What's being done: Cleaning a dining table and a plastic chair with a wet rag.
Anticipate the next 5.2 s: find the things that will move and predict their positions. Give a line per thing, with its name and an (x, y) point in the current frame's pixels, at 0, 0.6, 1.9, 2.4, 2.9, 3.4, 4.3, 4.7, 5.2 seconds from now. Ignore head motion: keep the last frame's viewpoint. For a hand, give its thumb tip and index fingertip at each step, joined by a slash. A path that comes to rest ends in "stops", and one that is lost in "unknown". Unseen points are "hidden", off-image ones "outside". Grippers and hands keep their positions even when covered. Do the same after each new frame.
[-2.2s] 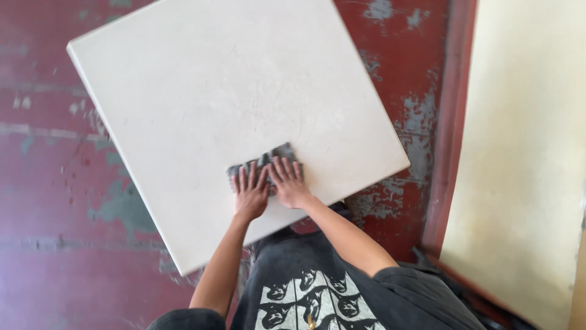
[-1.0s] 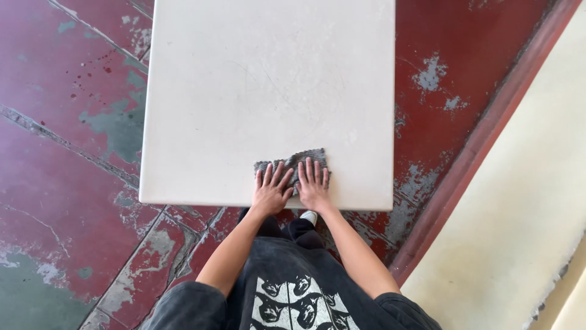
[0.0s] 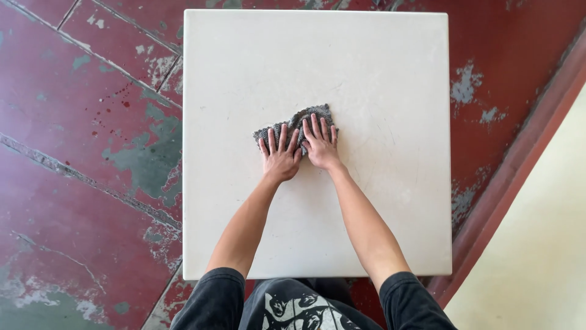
gray cleaning rag: (295, 130) (391, 196) (391, 282) (459, 266) (462, 248) (464, 158) (452, 50) (415, 28) (430, 32)
left hand: (301, 149)/(296, 130) (400, 216)/(395, 194) (399, 308)/(398, 283) (480, 284)/(470, 262) (490, 264)/(468, 244) (494, 170)/(472, 152) (485, 52)/(461, 43) (448, 17)/(423, 15) (459, 30)/(435, 27)
right hand: (303, 141)/(304, 120) (400, 206)/(403, 187) (402, 299)/(400, 278) (477, 275)/(470, 255) (478, 253)/(466, 235) (488, 163)/(472, 144) (465, 53)/(452, 34) (427, 24)/(409, 10) (441, 32)/(425, 20)

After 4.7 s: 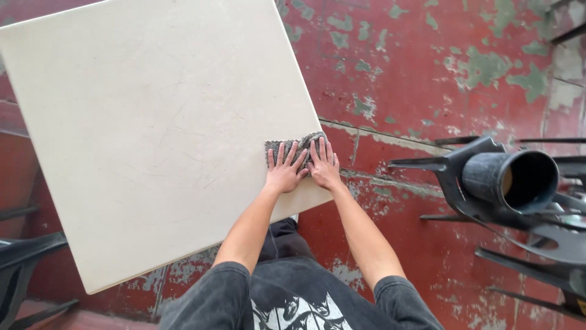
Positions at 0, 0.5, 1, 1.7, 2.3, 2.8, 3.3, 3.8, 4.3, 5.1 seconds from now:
gray cleaning rag: (296, 150) (295, 164) (211, 179) (264, 149) (189, 184) (299, 194) (303, 143) (292, 107) (292, 104) (215, 63)
left hand: (307, 170)/(305, 150) (300, 185)/(299, 165) (221, 204)/(212, 183) (263, 165)/(264, 146) (205, 203)/(193, 185) (314, 210)/(306, 191) (324, 155)/(313, 138) (312, 121)/(296, 105) (309, 102)/(290, 97) (236, 56)/(215, 58)
right hand: (308, 163)/(313, 142) (303, 177)/(307, 157) (220, 193)/(217, 172) (270, 160)/(277, 140) (203, 197)/(197, 176) (315, 206)/(312, 185) (323, 152)/(316, 128) (309, 111)/(295, 94) (308, 99)/(287, 88) (232, 56)/(211, 51)

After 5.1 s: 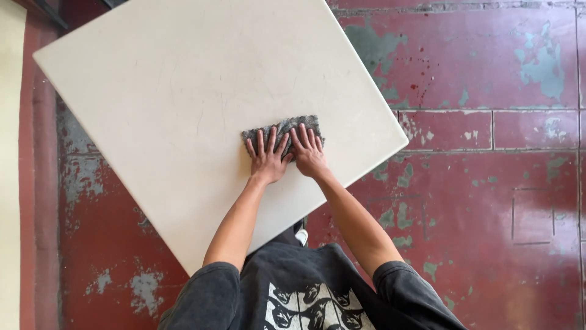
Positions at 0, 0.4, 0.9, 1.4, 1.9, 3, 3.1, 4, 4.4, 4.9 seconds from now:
gray cleaning rag: (281, 135) (341, 115) (278, 168) (315, 189) (384, 141) (389, 124) (390, 124) (343, 87) (342, 95) (361, 137)
left hand: (293, 154)/(287, 133) (348, 131)/(348, 113) (287, 189)/(279, 169) (329, 210)/(316, 190) (388, 163)/(391, 143) (407, 136)/(392, 121) (408, 136)/(393, 121) (354, 101)/(342, 85) (348, 114)/(341, 96) (379, 157)/(364, 144)
right hand: (294, 149)/(292, 128) (349, 132)/(355, 115) (285, 183)/(284, 163) (329, 211)/(322, 189) (391, 157)/(394, 138) (405, 132)/(395, 114) (405, 132)/(396, 114) (348, 97)/(341, 76) (350, 102)/(342, 83) (374, 144)/(358, 133)

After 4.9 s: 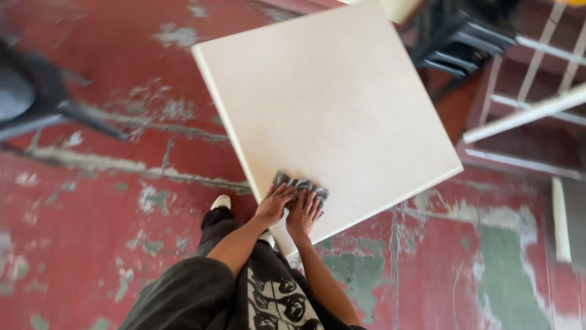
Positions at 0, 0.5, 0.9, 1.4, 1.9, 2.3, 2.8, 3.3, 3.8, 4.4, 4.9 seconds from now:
gray cleaning rag: (300, 190) (193, 202) (90, 217) (50, 150) outside outside outside outside outside outside outside
left hand: (280, 204)/(294, 189) (188, 209)/(189, 201) (82, 219)/(92, 215) (28, 154)/(36, 148) outside outside outside outside outside outside outside
right hand: (292, 204)/(304, 189) (195, 206)/(198, 198) (88, 216)/(91, 202) (65, 144)/(60, 148) outside outside outside outside outside outside outside/(0, 83)

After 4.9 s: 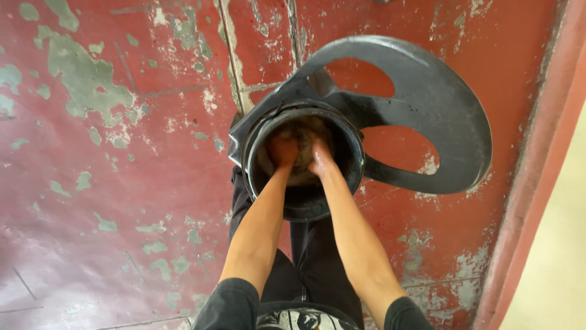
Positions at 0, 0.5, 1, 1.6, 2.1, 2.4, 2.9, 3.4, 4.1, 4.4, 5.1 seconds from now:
gray cleaning rag: (303, 147) (311, 145) (307, 138) (298, 140) (312, 163) (318, 166) (331, 178) (347, 192) outside outside hidden
left hand: (314, 131)/(307, 131) (302, 138)/(290, 125) (318, 133)/(307, 127) (309, 132)/(306, 134) (327, 144)/(325, 152) (336, 167)/(330, 168) (331, 190)/(328, 189) (334, 162)/(336, 167) (25, 220)/(11, 174) outside unknown
right hand: (308, 133)/(298, 134) (325, 143)/(318, 140) (322, 135)/(313, 130) (316, 141)/(304, 137) (319, 162)/(312, 168) (298, 180)/(302, 189) (288, 182)/(292, 181) (359, 230)/(357, 228) outside outside outside

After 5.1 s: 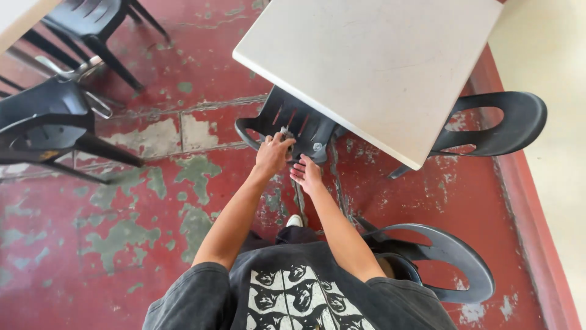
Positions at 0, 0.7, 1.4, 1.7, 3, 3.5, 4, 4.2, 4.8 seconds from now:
gray cleaning rag: (285, 142) (259, 123) (199, 155) (201, 134) (198, 15) (253, 17) (279, 18) (288, 5) outside
black plastic chair: (293, 126) (287, 136) (231, 228) (226, 208) (302, 103) (359, 37) (364, 19) outside outside
left hand: (288, 162)/(295, 144) (247, 136)/(265, 123) (184, 166)/(208, 158) (187, 139)/(206, 132) (207, 19)/(208, 9) (257, 24)/(258, 8) (286, 28)/(285, 4) (293, 16)/outside outside
right hand: (303, 158)/(300, 163) (281, 132)/(288, 137) (240, 248)/(234, 253) (226, 232)/(222, 231) (271, 42)/(294, 52) outside outside outside outside

